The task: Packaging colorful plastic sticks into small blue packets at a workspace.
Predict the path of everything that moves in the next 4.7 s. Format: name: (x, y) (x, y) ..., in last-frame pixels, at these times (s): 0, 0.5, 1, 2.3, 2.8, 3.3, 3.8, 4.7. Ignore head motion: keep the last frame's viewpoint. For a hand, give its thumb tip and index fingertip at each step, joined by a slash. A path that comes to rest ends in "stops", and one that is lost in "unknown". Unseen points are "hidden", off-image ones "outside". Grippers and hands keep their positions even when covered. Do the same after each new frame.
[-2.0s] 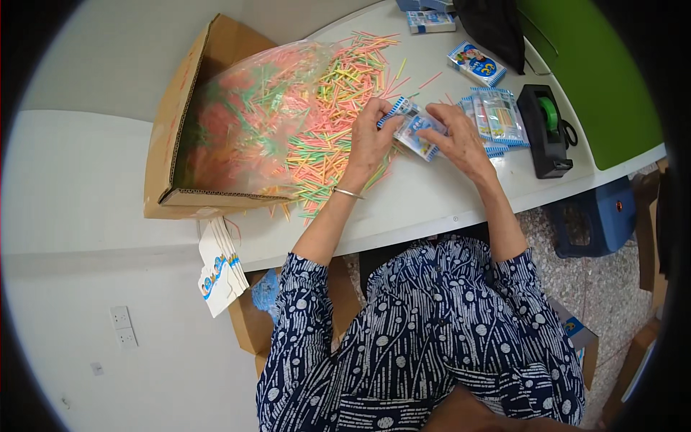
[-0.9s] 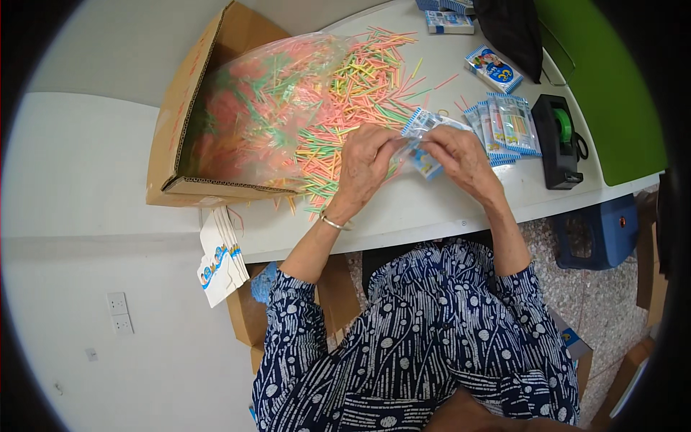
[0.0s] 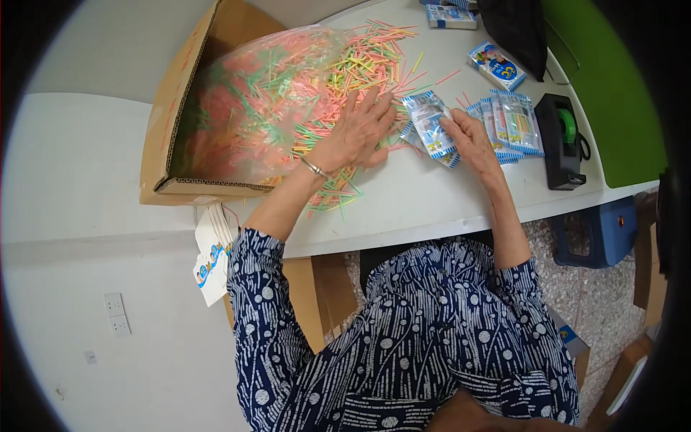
small blue and clear packet: (430, 124) (430, 123) (431, 122) (380, 93) (386, 125) (391, 140) (392, 140) (417, 150)
bunch of colorful plastic sticks: hidden (389, 92) (380, 98) (348, 106) (317, 95) (336, 97) (378, 115) (416, 152)
left hand: (381, 149)/(392, 108) (403, 111)/(402, 100) (379, 99)/(378, 94) (354, 101)/(361, 98) (305, 78)/(329, 78) (323, 73)/(363, 78) (383, 122)/(385, 102) (415, 136)/(410, 106)

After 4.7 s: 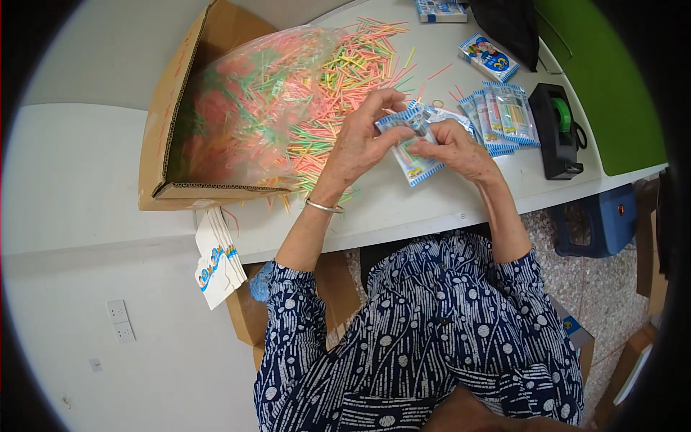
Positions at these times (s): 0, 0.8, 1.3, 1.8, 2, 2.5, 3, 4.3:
small blue and clear packet: (410, 146) (513, 105) (509, 110) stops
small blue and clear packet: (450, 122) (431, 130) (414, 137) (427, 130) (429, 126) (426, 105) (393, 84) (390, 107)
bunch of colorful plastic sticks: (409, 148) (478, 124) (510, 115) stops
bunch of colorful plastic sticks: hidden hidden hidden hidden hidden (332, 88) (370, 105) (331, 97)
left hand: (408, 131)/(401, 102) (404, 117)/(398, 111) (405, 137)/(402, 131) (343, 118)/(342, 95) (351, 118)/(356, 95) (358, 98)/(356, 89) (368, 88)/(363, 82) (326, 81)/(341, 87)
right hand: (411, 149)/(418, 156) (464, 110)/(476, 87) (426, 139)/(434, 137) (440, 126)/(446, 131) (443, 120)/(446, 126) (439, 103)/(440, 117) (393, 89)/(382, 87) (402, 104)/(397, 108)

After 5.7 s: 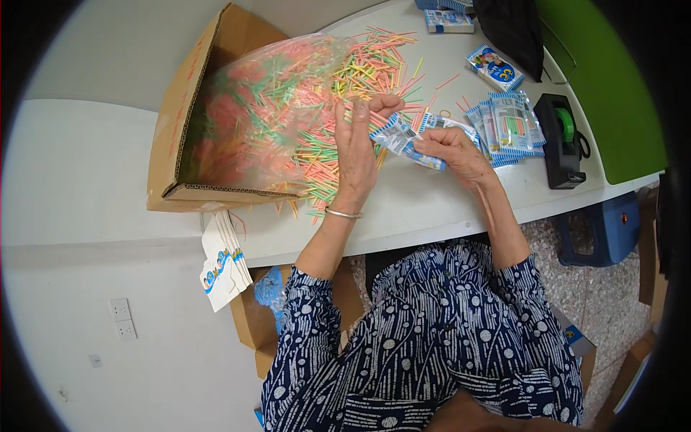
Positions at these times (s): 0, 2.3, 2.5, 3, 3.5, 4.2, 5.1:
small blue and clear packet: (408, 143) (512, 116) (517, 120) stops
small blue and clear packet: (453, 130) (453, 130) (453, 130) (444, 134) (424, 156) (430, 141) (439, 108)
bunch of colorful plastic sticks: (370, 117) (514, 120) (515, 122) stops
left hand: (360, 97)/(377, 100) (427, 132)/(417, 100) (415, 129)/(405, 102) (410, 125)/(401, 107) (411, 160)/(414, 150) (384, 137)/(371, 123) (365, 106)/(362, 94)
right hand: (417, 143)/(414, 154) (510, 128)/(515, 122) (478, 129)/(485, 104) (457, 128)/(459, 117) (435, 162)/(437, 147) (446, 140)/(450, 144) (448, 117)/(450, 127)

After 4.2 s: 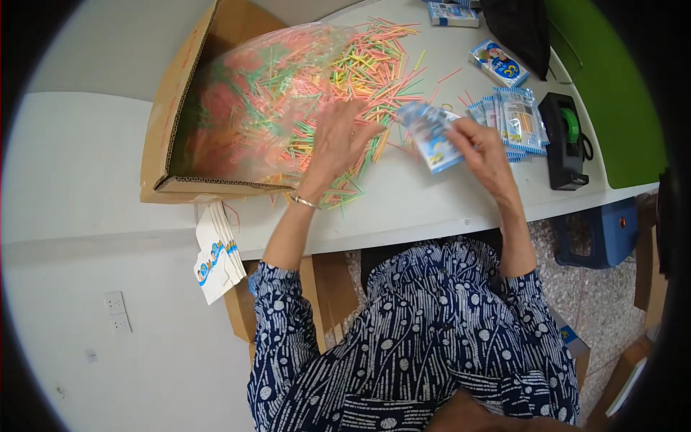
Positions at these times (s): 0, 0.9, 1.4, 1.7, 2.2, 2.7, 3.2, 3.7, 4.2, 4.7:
small blue and clear packet: (432, 136) (441, 103) (395, 80) (392, 82) (387, 81) (388, 130) (392, 141) stops
bunch of colorful plastic sticks: hidden (347, 87) (357, 100) (355, 101) (337, 103) (329, 83) (342, 95) (352, 102) (350, 105) (365, 121)
left hand: (383, 130)/(369, 116) (364, 98)/(361, 85) (365, 89)/(376, 84) (373, 94)/(375, 89) (334, 85)/(343, 86) (310, 63)/(331, 68) (334, 70)/(363, 85) (337, 73)/(364, 84) (341, 88)/(362, 90) (357, 94)/(376, 96)
right hand: (447, 136)/(451, 140) (450, 112)/(451, 122) (390, 87)/(377, 83) (393, 90)/(379, 85) (398, 88)/(391, 83) (402, 132)/(401, 142) (404, 141)/(396, 143) (404, 147)/(401, 154) (407, 143)/(396, 144) (403, 143)/(394, 143)

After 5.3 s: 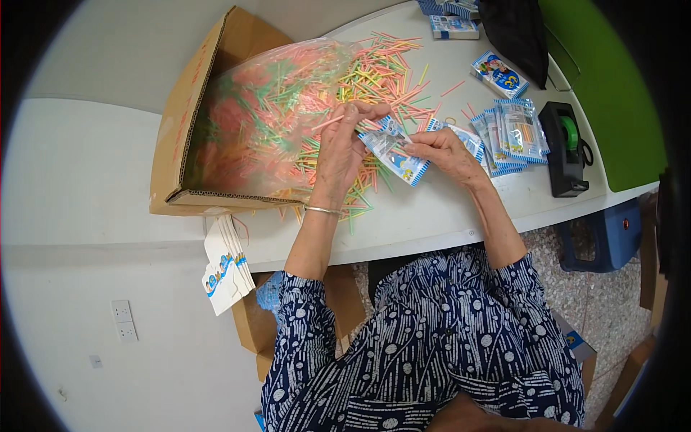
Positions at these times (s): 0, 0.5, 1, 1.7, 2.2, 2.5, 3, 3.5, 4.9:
small blue and clear packet: (394, 150) (400, 146) (404, 149) (408, 150) (434, 134) (425, 140) (423, 151) (424, 160) (525, 127)
bunch of colorful plastic sticks: (384, 141) (401, 149) (407, 157) (410, 156) (432, 142) (426, 147) (423, 155) (424, 164) (525, 131)
a few colorful plastic sticks: hidden hidden hidden hidden hidden (378, 165) (355, 107) (410, 135) hidden
left hand: (355, 106)/(369, 105) (385, 124)/(387, 106) (403, 142)/(397, 109) (408, 148)/(402, 105) (388, 174)/(390, 152) (380, 194)/(390, 183) (366, 123)/(363, 102) (405, 134)/(408, 121) (432, 130)/(424, 124)
right hand: (408, 148)/(400, 149) (411, 142)/(403, 145) (411, 154)/(405, 155) (412, 163)/(405, 155) (443, 143)/(435, 142) (434, 149)/(427, 148) (430, 157)/(427, 162) (430, 167)/(424, 168) (459, 145)/(464, 122)

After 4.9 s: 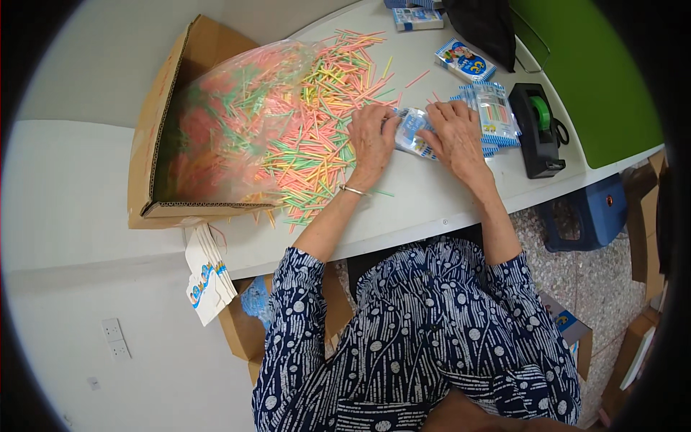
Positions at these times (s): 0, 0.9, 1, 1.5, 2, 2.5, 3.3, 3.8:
small blue and clear packet: (417, 133) (378, 174) (378, 174) (386, 166) (392, 156) (396, 145) (396, 143) (411, 107)
bunch of colorful plastic sticks: hidden hidden hidden hidden hidden hidden (346, 104) (326, 92)
left hand: (399, 122)/(391, 116) (360, 157)/(360, 153) (359, 158)/(359, 153) (365, 118)/(368, 89) (372, 111)/(376, 102) (331, 176)/(341, 142) (350, 121)/(352, 112) (331, 96)/(332, 95)
right hand: (428, 135)/(431, 112) (391, 164)/(400, 161) (390, 165)/(400, 162) (405, 161)/(420, 164) (405, 153)/(422, 154) (409, 144)/(426, 153) (408, 142)/(428, 154) (413, 117)/(412, 125)

